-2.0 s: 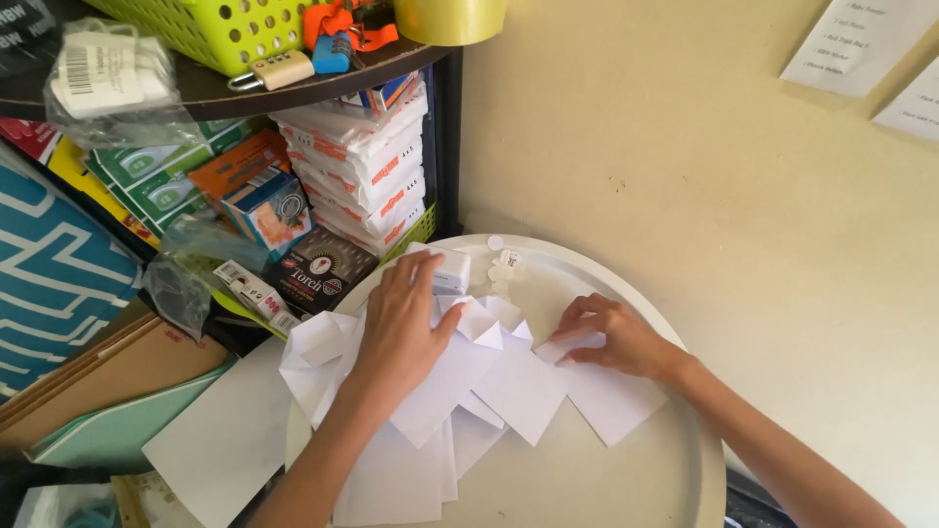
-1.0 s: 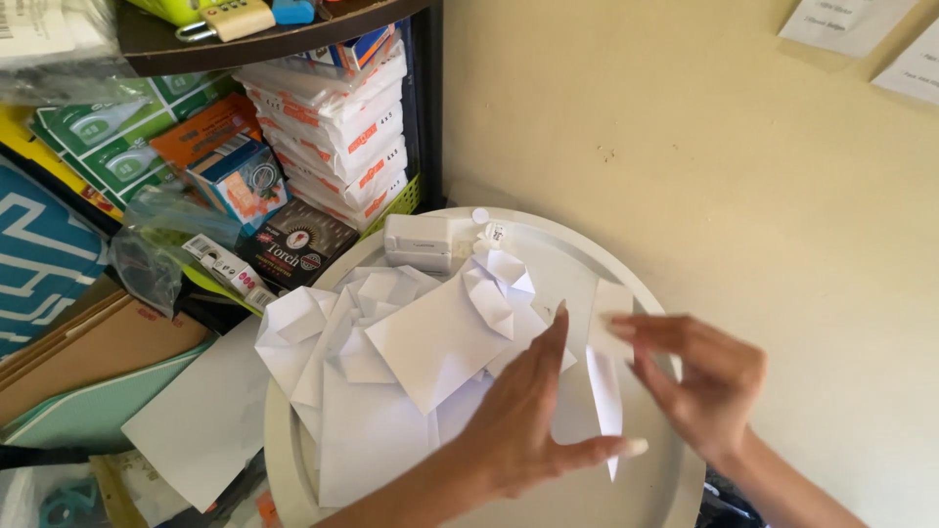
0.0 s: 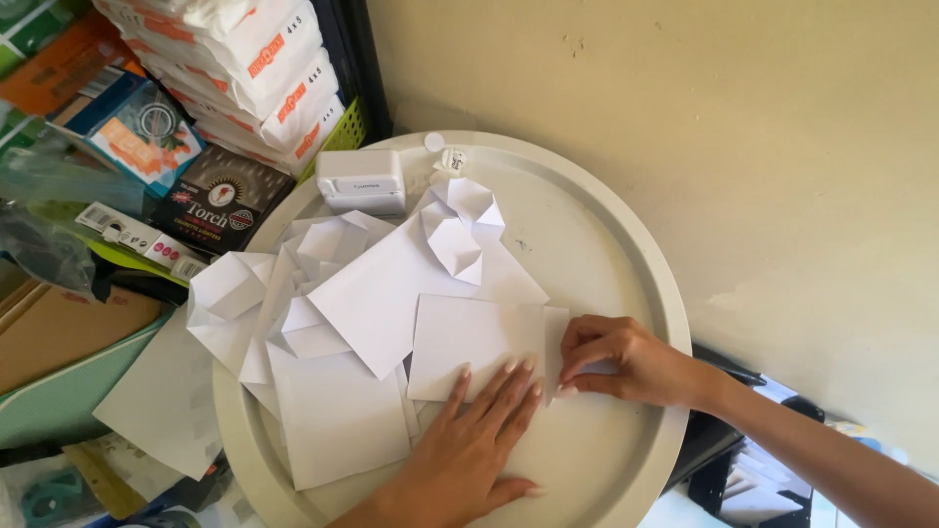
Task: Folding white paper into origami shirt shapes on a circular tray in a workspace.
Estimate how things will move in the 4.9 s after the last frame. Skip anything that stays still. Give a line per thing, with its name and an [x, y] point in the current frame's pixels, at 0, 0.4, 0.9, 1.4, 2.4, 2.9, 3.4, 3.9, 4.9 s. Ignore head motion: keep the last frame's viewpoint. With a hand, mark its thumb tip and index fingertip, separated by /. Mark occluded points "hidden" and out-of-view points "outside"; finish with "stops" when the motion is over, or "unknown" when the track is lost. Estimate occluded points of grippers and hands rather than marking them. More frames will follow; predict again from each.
white folded paper sheet: [487, 349] [485, 349] [483, 349] [483, 347] [486, 349] [488, 348] [491, 353] [522, 376] [500, 405]
left hand: [540, 486]/[539, 389] [541, 492]/[539, 389] [533, 501]/[538, 412] [541, 492]/[546, 397] [540, 473]/[547, 395] [534, 468]/[547, 396] [555, 497]/[559, 394] [525, 329]/[521, 357] [520, 361]/[503, 378]
right hand: [565, 389]/[562, 390] [556, 382]/[565, 384] [551, 383]/[561, 384] [550, 382]/[560, 378] [554, 372]/[583, 360] [577, 371]/[623, 348] [554, 334]/[577, 313] [575, 323]/[573, 295] [588, 325]/[559, 337]

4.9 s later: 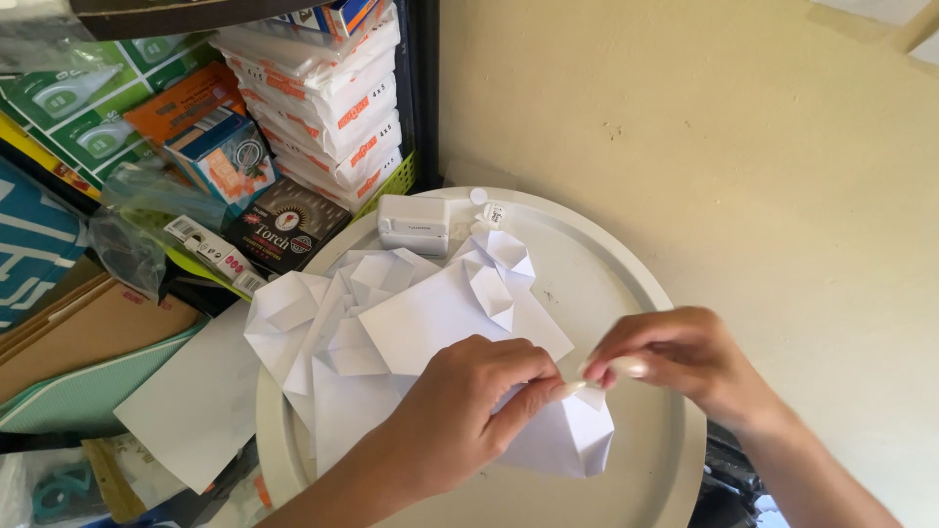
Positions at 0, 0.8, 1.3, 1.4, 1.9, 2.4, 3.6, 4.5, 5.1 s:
white folded paper sheet: [540, 425] [510, 433] [509, 415] [509, 415] [531, 450] [509, 369] [502, 404] [523, 441] [488, 382]
left hand: [563, 386]/[545, 401] [547, 384]/[525, 404] [541, 375]/[529, 394] [545, 377]/[531, 393] [564, 368]/[537, 407] [495, 311]/[490, 326] [465, 322]/[431, 375] [500, 397]/[530, 367] [524, 393]/[511, 332]
right hand: [623, 362]/[593, 373] [554, 413]/[577, 411] [547, 402]/[573, 402] [548, 398]/[571, 400] [551, 402]/[590, 397] [578, 401]/[562, 314] [575, 314]/[554, 293] [629, 370]/[591, 396] [582, 364]/[573, 360]

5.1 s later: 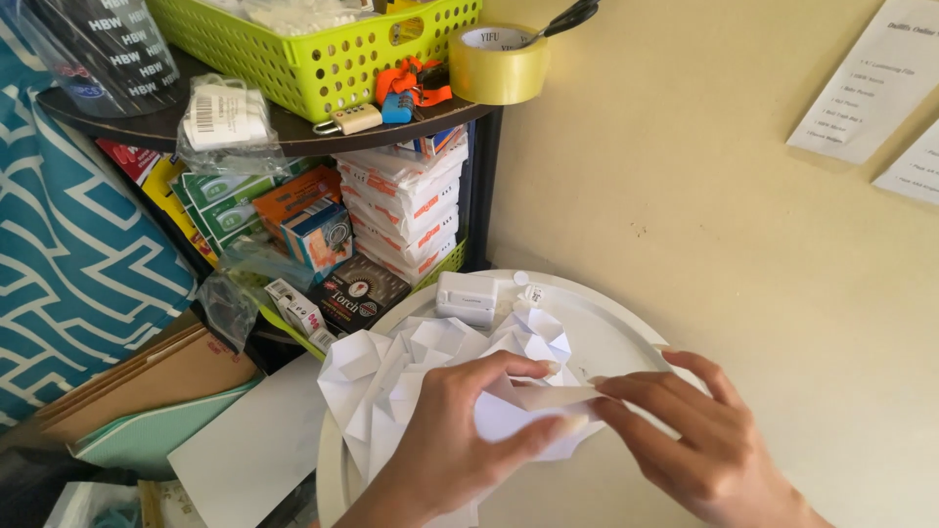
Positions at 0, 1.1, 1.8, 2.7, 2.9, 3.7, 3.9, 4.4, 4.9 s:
white folded paper sheet: [536, 418] [560, 432] [564, 456] [558, 465] [565, 463] [560, 414] [546, 430] [559, 439] [565, 441]
left hand: [566, 423]/[555, 380] [547, 385]/[537, 399] [541, 388]/[551, 359] [552, 384]/[552, 382] [568, 389]/[538, 405] [505, 346]/[545, 347] [527, 376]/[562, 367] [532, 389]/[536, 402] [527, 386]/[518, 373]
right hand: [611, 409]/[604, 406] [578, 397]/[576, 370] [569, 382]/[559, 386] [560, 404]/[574, 414] [566, 404]/[582, 416] [600, 365]/[588, 371] [603, 387]/[595, 385] [594, 399]/[591, 410] [593, 393]/[589, 411]

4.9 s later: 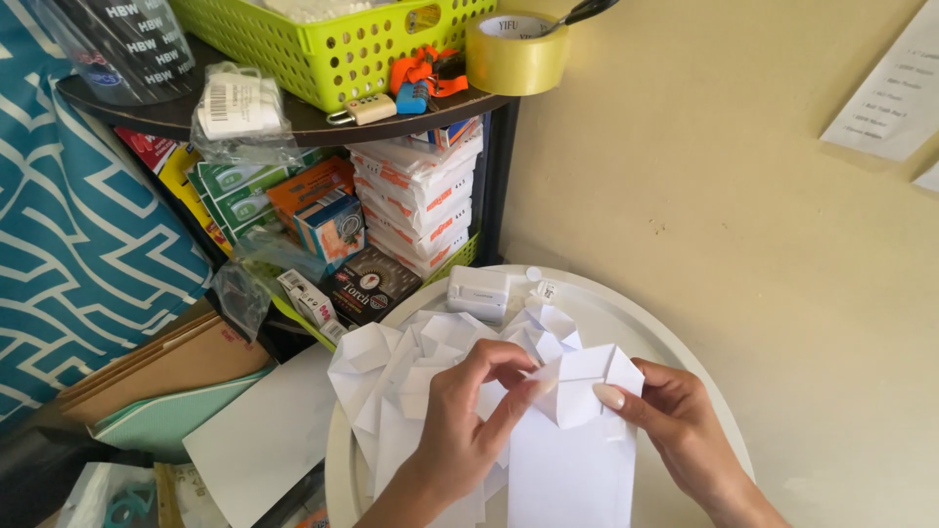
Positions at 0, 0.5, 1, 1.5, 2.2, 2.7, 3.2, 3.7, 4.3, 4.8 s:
white folded paper sheet: [575, 440] [573, 449] [577, 460] [569, 475] [596, 525] [596, 517] outside outside outside outside
left hand: [536, 383]/[528, 370] [539, 382]/[550, 385] [573, 403]/[576, 392] [566, 392]/[554, 419] [603, 473]/[547, 482] [593, 503]/[556, 421] [577, 519]/[591, 495] [563, 517]/[590, 493] outside/[588, 481] [560, 485]/[584, 469]
right hand: [605, 391]/[600, 409] [606, 411]/[600, 423] [621, 406]/[596, 370] [592, 388]/[596, 397] [574, 426]/[602, 445] [606, 460]/[611, 457] [607, 497]/[593, 488] [625, 494]/[625, 458] [636, 522]/[615, 467] [638, 497]/[618, 479]

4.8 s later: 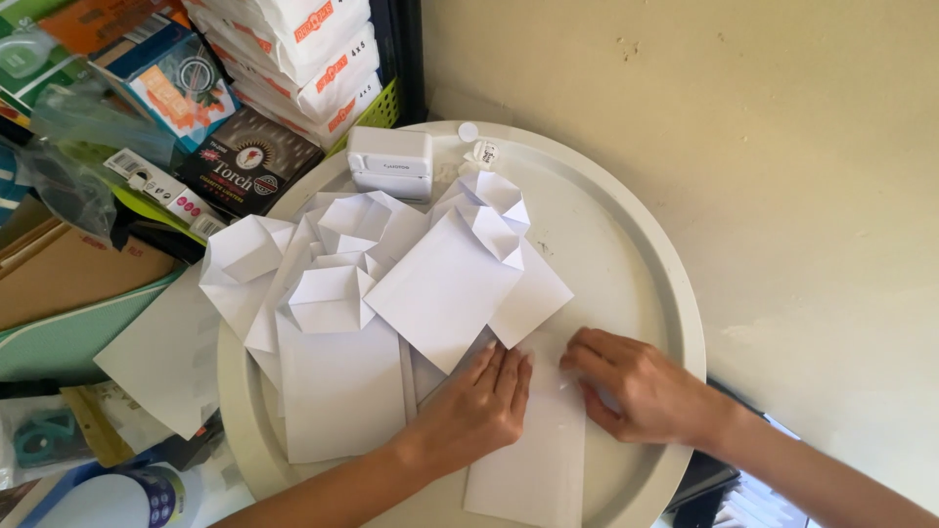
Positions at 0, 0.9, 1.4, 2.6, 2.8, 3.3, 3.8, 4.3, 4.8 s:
white folded paper sheet: [531, 437] [526, 416] [512, 400] [486, 383] stops
left hand: [502, 377]/[528, 359] [521, 381]/[517, 355] [543, 367]/[536, 346] [532, 464]/[543, 419] [530, 464]/[543, 423] [527, 459]/[542, 424] [572, 526]/[542, 417] [570, 516]/[541, 424] [565, 517]/[545, 419]
right hand: [586, 384]/[565, 369] [591, 406]/[563, 397] [592, 473]/[549, 425] [570, 458]/[520, 392] [569, 426]/[527, 369] [568, 423]/[532, 369] [560, 423]/[544, 360] [545, 445]/[522, 381] [540, 414]/[539, 363]

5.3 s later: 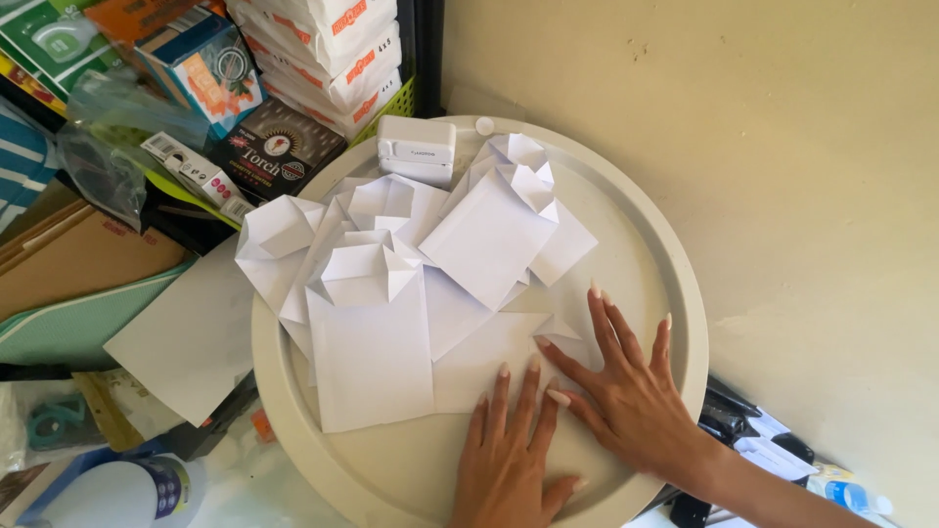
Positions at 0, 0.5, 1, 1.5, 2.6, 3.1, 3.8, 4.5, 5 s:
white folded paper sheet: [506, 362] [503, 365] [502, 363] [503, 363] [504, 360] [512, 362] [509, 357] [505, 351] [535, 381]
left hand: [577, 481]/[554, 387] [581, 482]/[554, 386] [584, 481]/[553, 390] [582, 484]/[551, 394] [579, 472]/[550, 381] [589, 479]/[551, 375] [606, 472]/[567, 372] [586, 464]/[543, 369] [521, 449]/[524, 370]
right hand: [557, 396]/[541, 343] [565, 387]/[557, 342] [557, 387]/[556, 344] [550, 384]/[553, 342] [564, 380]/[533, 328] [595, 370]/[559, 320] [602, 411]/[560, 351] [579, 369]/[549, 319] [598, 391]/[588, 381]

